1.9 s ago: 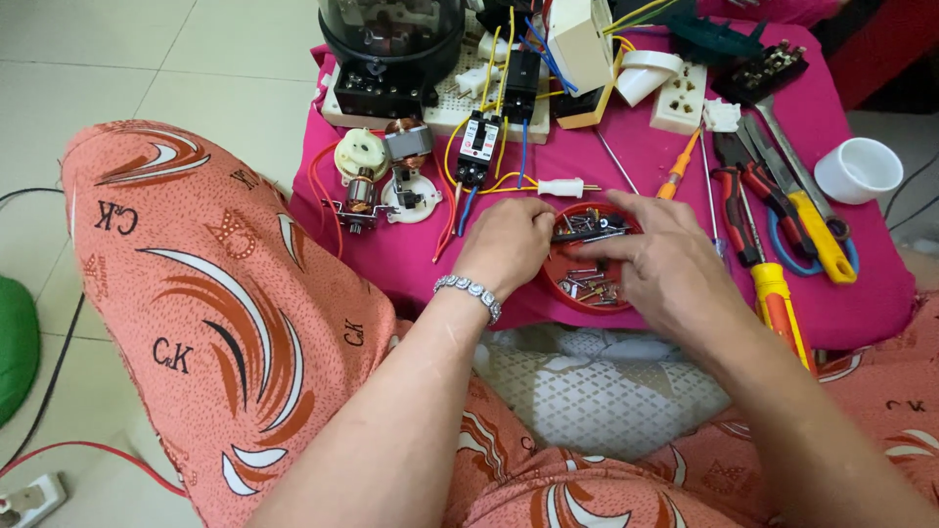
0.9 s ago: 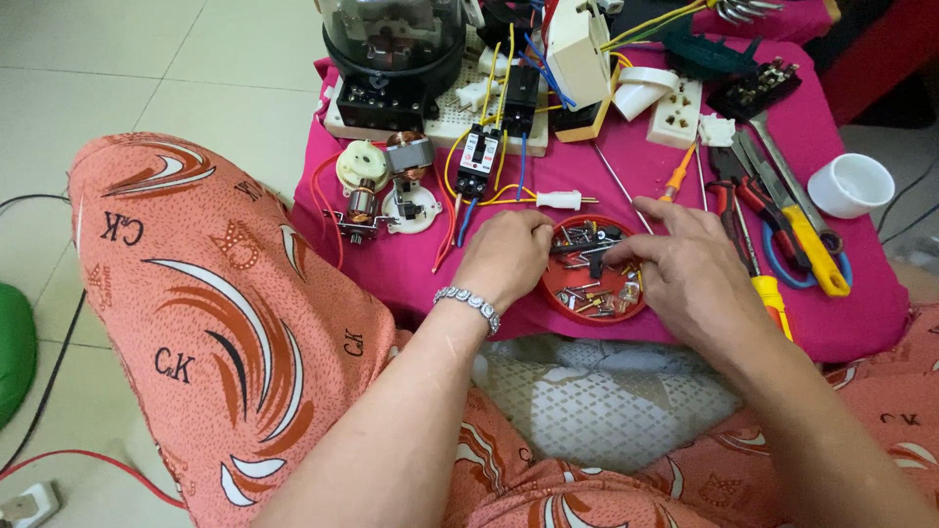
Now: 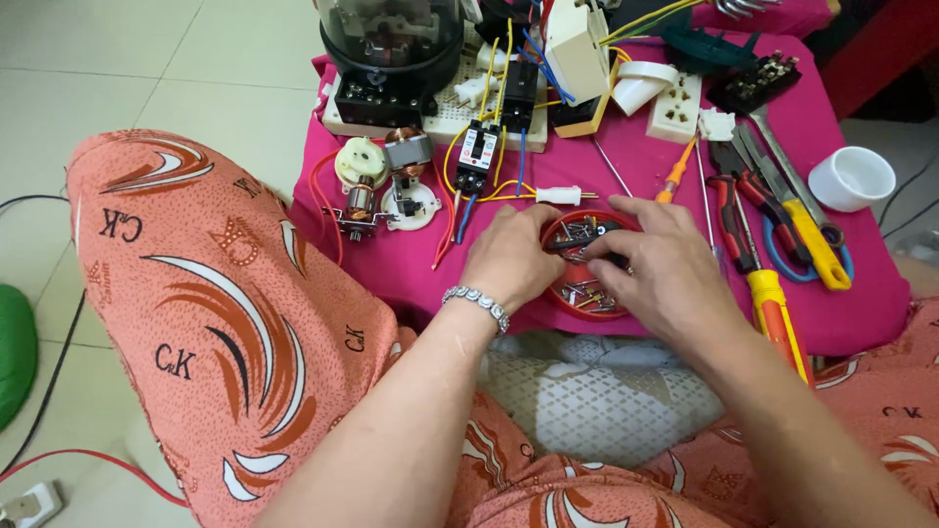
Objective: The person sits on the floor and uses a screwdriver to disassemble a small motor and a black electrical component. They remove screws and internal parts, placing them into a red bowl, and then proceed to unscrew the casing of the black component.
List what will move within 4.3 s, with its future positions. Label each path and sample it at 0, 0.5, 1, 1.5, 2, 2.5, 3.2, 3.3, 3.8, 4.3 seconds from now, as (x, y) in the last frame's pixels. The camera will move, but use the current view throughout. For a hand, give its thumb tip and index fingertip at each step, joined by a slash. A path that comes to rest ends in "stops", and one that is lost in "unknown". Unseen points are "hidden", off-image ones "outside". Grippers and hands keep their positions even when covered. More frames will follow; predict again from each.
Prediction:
left hand: (558, 266)/(557, 219) (558, 252)/(556, 220) (558, 245)/(557, 223) (557, 248)/(557, 223) (556, 248)/(554, 222) (555, 247)/(555, 223) (557, 248)/(555, 221) (555, 250)/(554, 222) (567, 279)/(555, 220) (596, 298)/(559, 215)
right hand: (596, 271)/(587, 255) (600, 259)/(604, 249) (593, 284)/(579, 271) (579, 297)/(570, 280) (572, 303)/(564, 289) (593, 273)/(590, 262) (594, 275)/(594, 261) (589, 278)/(586, 267) (657, 264)/(626, 262) (659, 287)/(614, 287)

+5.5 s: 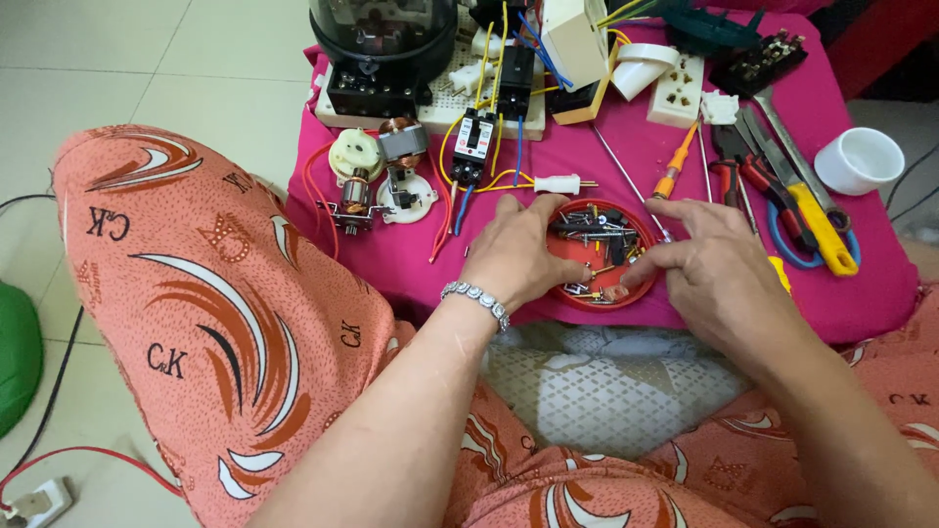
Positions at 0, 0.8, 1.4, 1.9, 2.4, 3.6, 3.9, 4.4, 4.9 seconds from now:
black circuit breaker with white label: (472, 147) (472, 147) (472, 147) (472, 147) (472, 147) (472, 147) (472, 147) (471, 139) (454, 106)
long screwdriver with translucent red handle: (641, 201) (641, 201) (641, 201) (641, 201) (641, 201) (641, 201) (641, 201) (641, 201) (742, 183)
short blue wire: (462, 211) (462, 211) (462, 211) (462, 211) (462, 211) (462, 211) (462, 211) (475, 195) (486, 180)
left hand: (580, 280)/(560, 200) (582, 283)/(559, 205) (578, 262)/(558, 207) (573, 261)/(552, 208) (573, 265)/(549, 213) (556, 239)/(540, 212) (556, 233)/(542, 210) (495, 162)/(448, 115) (461, 110)/(430, 112)
right hand: (678, 273)/(631, 285) (690, 256)/(647, 248) (693, 266)/(654, 261) (700, 264)/(653, 263) (662, 278)/(637, 270) (642, 264)/(644, 260) (655, 274)/(645, 265) (709, 267)/(729, 229) (674, 276)/(683, 237)

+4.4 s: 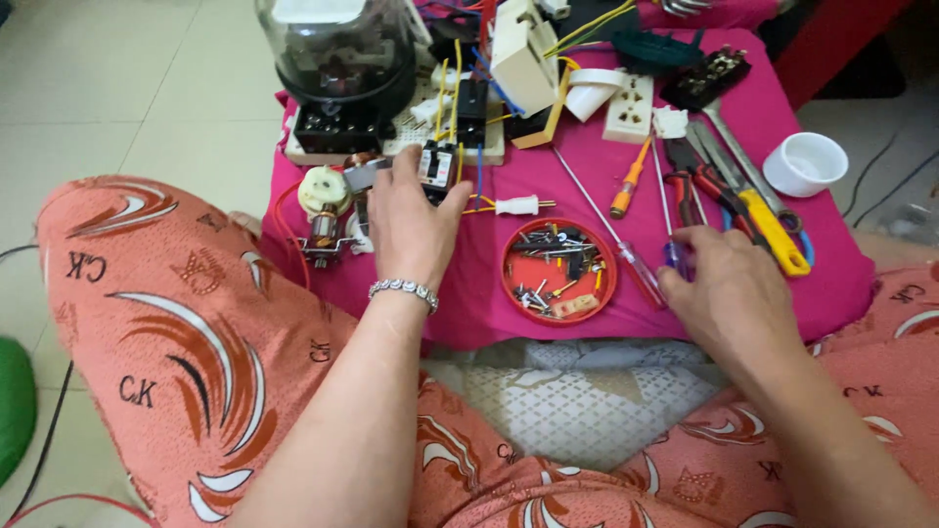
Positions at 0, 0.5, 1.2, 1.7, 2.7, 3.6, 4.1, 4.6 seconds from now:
black circuit breaker with white label: (436, 170) (417, 141) (441, 152) (497, 189) (580, 218) (475, 183) stops
long screwdriver with translucent red handle: (605, 223) (611, 223) (670, 223) (665, 201) (691, 178) (618, 239) (595, 265) (601, 280)
short blue wire: (442, 223) (455, 206) (506, 194) (567, 233) hidden (509, 124) (480, 118) (507, 122)
left hand: (461, 189)/(414, 149) (424, 145)/(398, 147) (452, 147)/(398, 126) (509, 182)/(462, 165) (569, 222)/(528, 164) (509, 197)/(471, 157) (486, 181)/(482, 163) (503, 194)/(481, 154)
right hand: (670, 275)/(687, 237) (638, 286)/(645, 248) (660, 269)/(671, 285) (617, 246)/(611, 228) (642, 229)/(634, 215) (624, 284)/(621, 221) (634, 304)/(607, 268) (636, 307)/(603, 273)

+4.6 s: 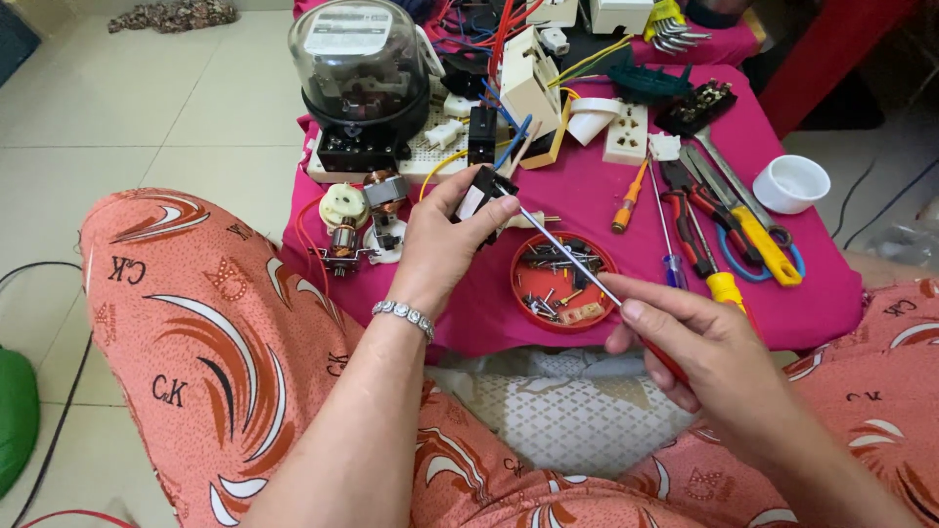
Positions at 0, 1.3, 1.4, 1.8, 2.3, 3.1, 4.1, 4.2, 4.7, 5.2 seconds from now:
black circuit breaker with white label: (483, 201) (486, 211) (484, 207) (480, 201) (476, 203) (498, 215) (522, 226) (521, 226) (522, 230) (538, 244)
long screwdriver with translucent red handle: (602, 287) (594, 292) (596, 292) (594, 299) (592, 299) (602, 319) (621, 336) (620, 336) (604, 292) (650, 219)
short blue wire: (512, 144) (530, 167) (529, 163) (523, 156) (519, 160) (541, 178) (574, 198) (575, 199) (574, 204) (594, 229)
left hand: (510, 208)/(487, 173) (505, 240)/(497, 192) (506, 232)/(492, 187) (503, 228)/(489, 183) (501, 230)/(483, 186) (519, 246)/(503, 188) (537, 259)/(530, 201) (535, 259)/(530, 203) (535, 263)/(531, 205) (539, 274)/(552, 223)
right hand: (635, 311)/(603, 281) (613, 339)/(608, 291) (607, 332)/(602, 295) (602, 333)/(583, 284) (597, 341)/(581, 302) (603, 315)/(592, 312) (585, 319)/(597, 324) (595, 305)/(594, 315) (604, 315)/(607, 312) (620, 232)/(615, 214)

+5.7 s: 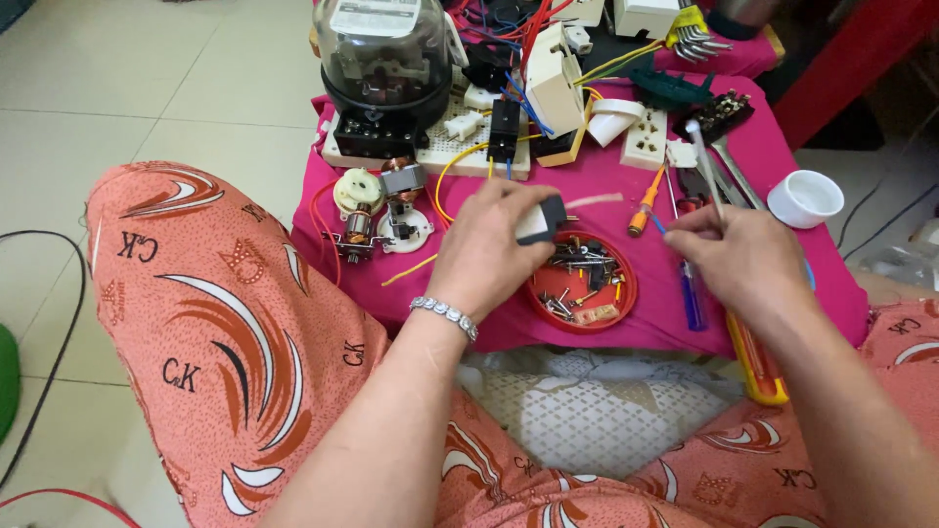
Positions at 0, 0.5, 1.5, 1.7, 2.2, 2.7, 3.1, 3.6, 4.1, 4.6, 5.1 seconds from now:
black circuit breaker with white label: (538, 220) (516, 191) (509, 183) (510, 179) (513, 183) (520, 178) (521, 178) (527, 182) (528, 183) (528, 179) (529, 174)
long screwdriver with translucent red handle: (719, 208) (723, 208) (641, 291) (639, 289) (630, 285) (638, 294) (627, 298) (627, 301) (640, 282) (633, 281) (622, 286)
short blue wire: (659, 224) (675, 244) stops
left hand: (542, 250)/(548, 196) (538, 216)/(519, 163) (528, 190)/(504, 156) (530, 191)/(507, 151) (539, 201)/(515, 164) (546, 206)/(522, 149) (545, 206)/(524, 153) (549, 212)/(532, 152) (548, 213)/(535, 154) (548, 210)/(536, 148) (553, 208)/(538, 144)
right hand: (677, 242)/(680, 245) (683, 236)/(692, 244) (651, 306)/(627, 269) (652, 305)/(625, 273) (642, 299)/(613, 266) (640, 321)/(640, 315) (642, 304)/(613, 320) (628, 317)/(621, 318) (647, 305)/(642, 301) (629, 301)/(615, 293) (618, 300)/(599, 295)

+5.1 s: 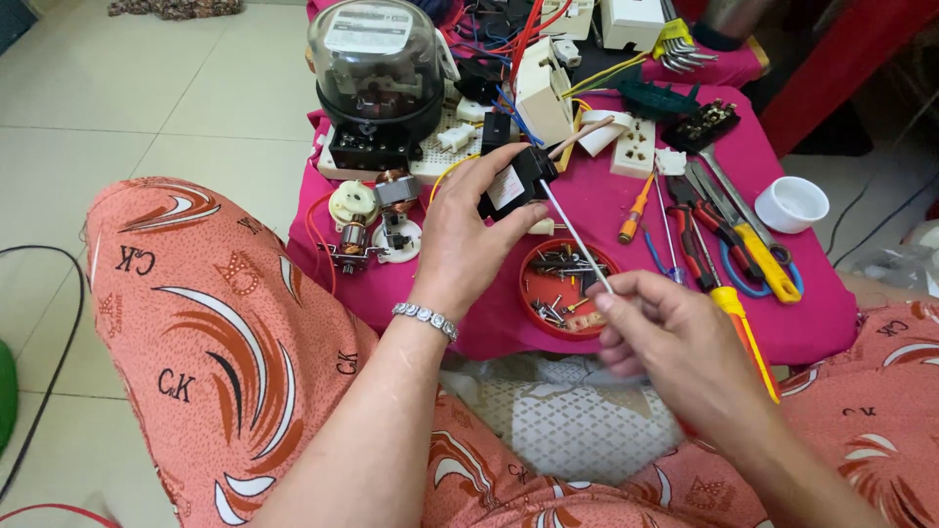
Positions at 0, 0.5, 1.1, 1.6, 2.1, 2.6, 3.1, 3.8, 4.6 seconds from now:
black circuit breaker with white label: (516, 182) (519, 182) (523, 186) (544, 209) (586, 271) (613, 213) (535, 202) (499, 197) (494, 193)
long screwdriver with translucent red handle: (610, 290) (607, 290) (610, 315) (677, 253) (660, 264) (695, 261) (678, 262) (606, 324) (611, 319)
left hand: (540, 215)/(524, 152) (543, 214)/(528, 150) (545, 218)/(533, 153) (546, 242)/(555, 183) (582, 304)/(596, 237) (589, 234)/(551, 200) (542, 213)/(536, 210) (515, 205)/(499, 194) (510, 204)/(494, 192)
right hand: (606, 304)/(588, 300) (612, 294)/(580, 292) (610, 295)/(567, 292) (624, 274)/(623, 228) (605, 292)/(615, 261) (665, 231)/(643, 246) (670, 267)/(648, 235) (608, 342)/(595, 306) (632, 334)/(577, 295)

